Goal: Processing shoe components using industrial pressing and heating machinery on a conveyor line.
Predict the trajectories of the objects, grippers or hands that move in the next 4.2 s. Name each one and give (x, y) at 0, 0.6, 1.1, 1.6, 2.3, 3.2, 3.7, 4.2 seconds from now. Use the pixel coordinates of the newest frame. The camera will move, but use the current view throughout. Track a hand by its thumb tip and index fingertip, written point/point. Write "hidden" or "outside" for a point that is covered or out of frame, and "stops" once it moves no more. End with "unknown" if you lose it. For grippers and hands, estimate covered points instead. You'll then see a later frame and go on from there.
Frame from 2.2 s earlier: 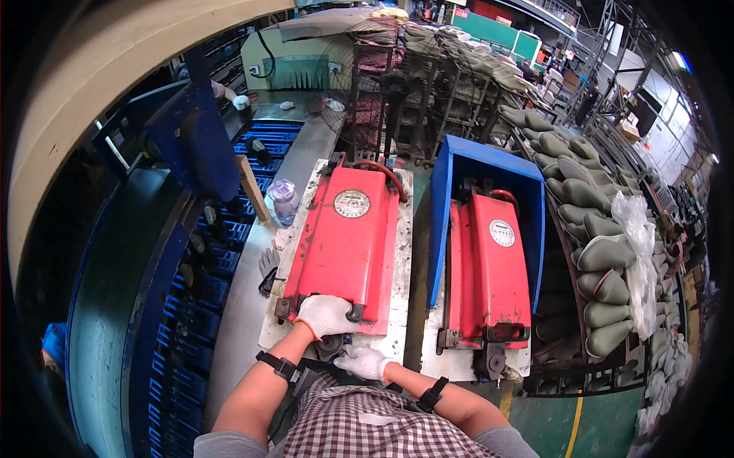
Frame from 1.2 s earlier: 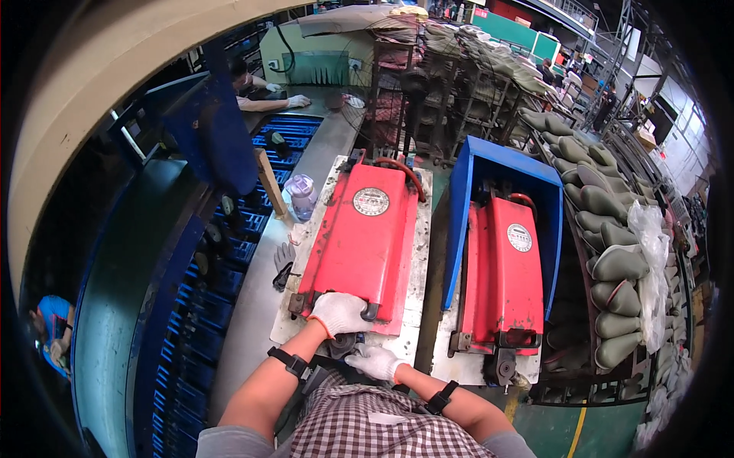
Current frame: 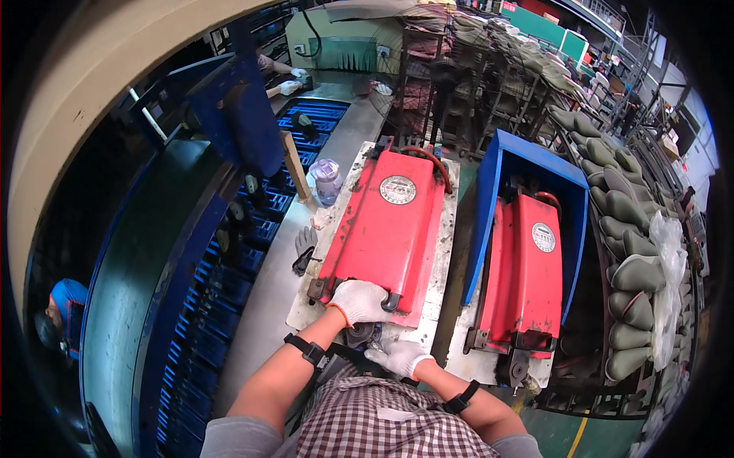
red press lid with round label: (385, 232) (384, 234) (412, 201) (399, 173) stops
black shoe on a last: hidden hidden (365, 265) (338, 257) (210, 295) (223, 285) stops
left hand: (387, 317)/(375, 306) (388, 316)/(373, 306) (402, 203)/(415, 158) (288, 292)/(303, 283) (211, 298)/(198, 295) (262, 332)/(252, 318) (371, 381)/(382, 369) (388, 380)/(385, 374)
right hand: (365, 352)/(382, 350) (329, 366)/(343, 376) (365, 262)/(389, 239) (366, 276)/(375, 253) (346, 322)/(345, 310) (344, 317)/(349, 317) (376, 269)/(378, 263) (375, 266)/(377, 260)

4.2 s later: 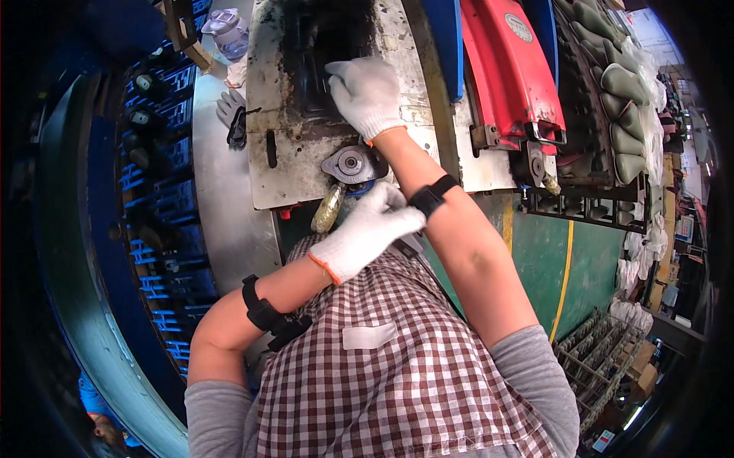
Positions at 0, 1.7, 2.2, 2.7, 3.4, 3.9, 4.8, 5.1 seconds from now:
red press lid with round label: outside outside outside outside (362, 20) (327, 42) stops
metal latch with brass-colored lever: (349, 169) (349, 169) (349, 169) (349, 169) (349, 169) (341, 165) (335, 156) (335, 156)
dark latch with brass-colored lever: (538, 167) (538, 167) (538, 167) (538, 167) (538, 167) (538, 167) (524, 168) (520, 171)
black shoe on a last: hidden (184, 329) (227, 200) (339, 35) (337, 72) hidden hidden hidden
left hand: (418, 215)/(408, 210) (163, 341)/(171, 331) (240, 259)/(240, 220) (193, 64)/(134, 26) outside (365, 127)/(344, 120) (361, 98)/(361, 91) (511, 163)/(518, 139)
right hand: (333, 79)/(331, 71) (341, 171)/(328, 158) (269, 213)/(266, 161) (325, 68)/(348, 30) (400, 171)/(393, 166) (322, 192)/(300, 197) (535, 163)/(539, 161) (507, 203)/(525, 184)

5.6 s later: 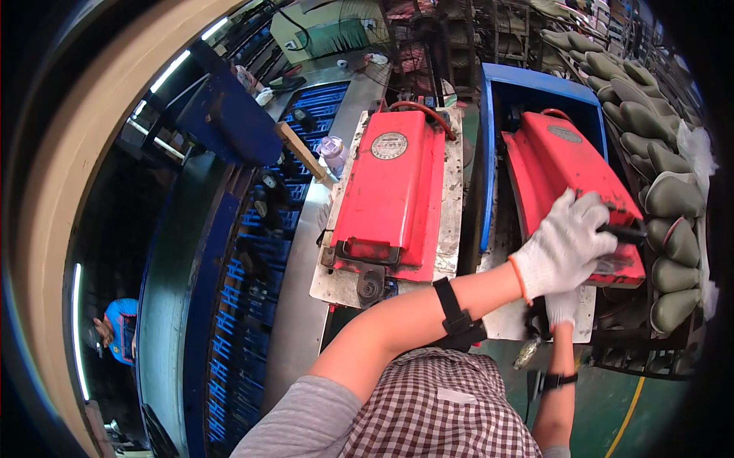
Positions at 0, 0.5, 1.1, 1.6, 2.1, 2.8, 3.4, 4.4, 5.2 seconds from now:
red press lid with white label: (573, 183) (610, 153) (599, 149) stops
black shoe on a last: hidden (561, 240) (347, 269) (264, 309) (245, 288) (242, 279) stops
left hand: (590, 260)/(603, 246) (550, 213)/(541, 151) (353, 311)/(360, 299) (266, 304)/(267, 305) (249, 296)/(236, 287) (258, 265)/(247, 269) (409, 279)/(404, 270) (420, 282)/(402, 274) (407, 276)/(394, 269)
right hand: (537, 281)/(550, 262) (576, 250)/(562, 247) (400, 309)/(392, 277) (409, 319)/(391, 302) (419, 316)/(399, 301) (411, 313)/(399, 296) (408, 311)/(404, 296) (400, 308)/(400, 295) (394, 308)/(392, 289)

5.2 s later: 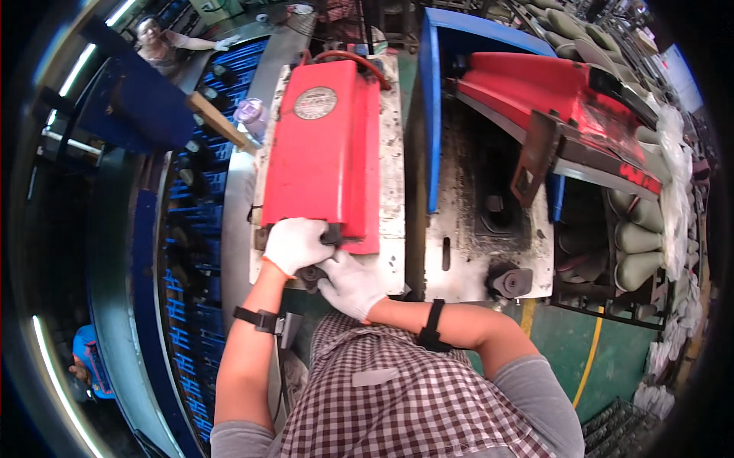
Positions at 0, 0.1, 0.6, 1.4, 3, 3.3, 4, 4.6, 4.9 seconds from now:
black shoe on a last: hidden hidden hidden hidden (214, 352) (212, 377) (210, 349) (345, 234) (497, 211)
left hand: (333, 249)/(320, 242) (330, 250)/(317, 244) (336, 243)/(329, 239) (343, 238)/(340, 233) (211, 347)/(217, 357) (202, 359)/(211, 349) (212, 358)/(215, 350) (343, 320)/(338, 268) (418, 258)/(389, 182)
right hand: (326, 283)/(321, 263) (325, 285)/(320, 265) (333, 281)/(329, 257) (341, 277)/(340, 255) (365, 270)/(362, 245) (372, 279)/(367, 252) (351, 280)/(348, 254) (359, 315)/(382, 242) (493, 231)/(516, 192)

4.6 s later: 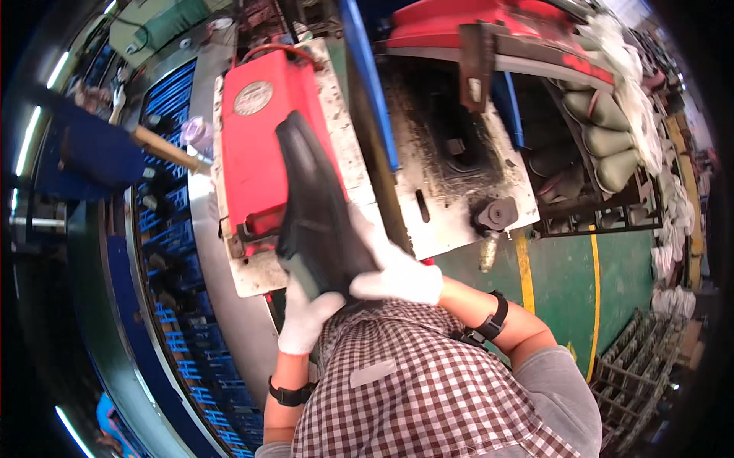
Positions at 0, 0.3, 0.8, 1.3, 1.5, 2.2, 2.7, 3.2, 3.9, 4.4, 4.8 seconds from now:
red press lid with white label: (493, 34) (493, 34) (502, 40) (484, 78) (472, 94) (453, 112) stops
black shoe on a last: (319, 212) (462, 150) (445, 111) (461, 160) hidden hidden hidden hidden hidden hidden hidden
left hand: (342, 295)/(321, 247) (398, 200)/(348, 137) (550, 17)/outside (546, 84)/(548, 50) (518, 148)/(532, 122) (480, 200)/(495, 187) (325, 221)/(321, 207) (322, 227)/(303, 229) stops
right hand: (357, 285)/(358, 205) (464, 166)/(475, 127) (444, 141)/(459, 108) (511, 173)/(510, 164) (509, 232)/(504, 235) (543, 231)/(533, 227) (513, 202)/(518, 198) (515, 198)/(518, 196) (517, 201)/(522, 197) (522, 203)/(530, 195) (520, 203)/(531, 193)

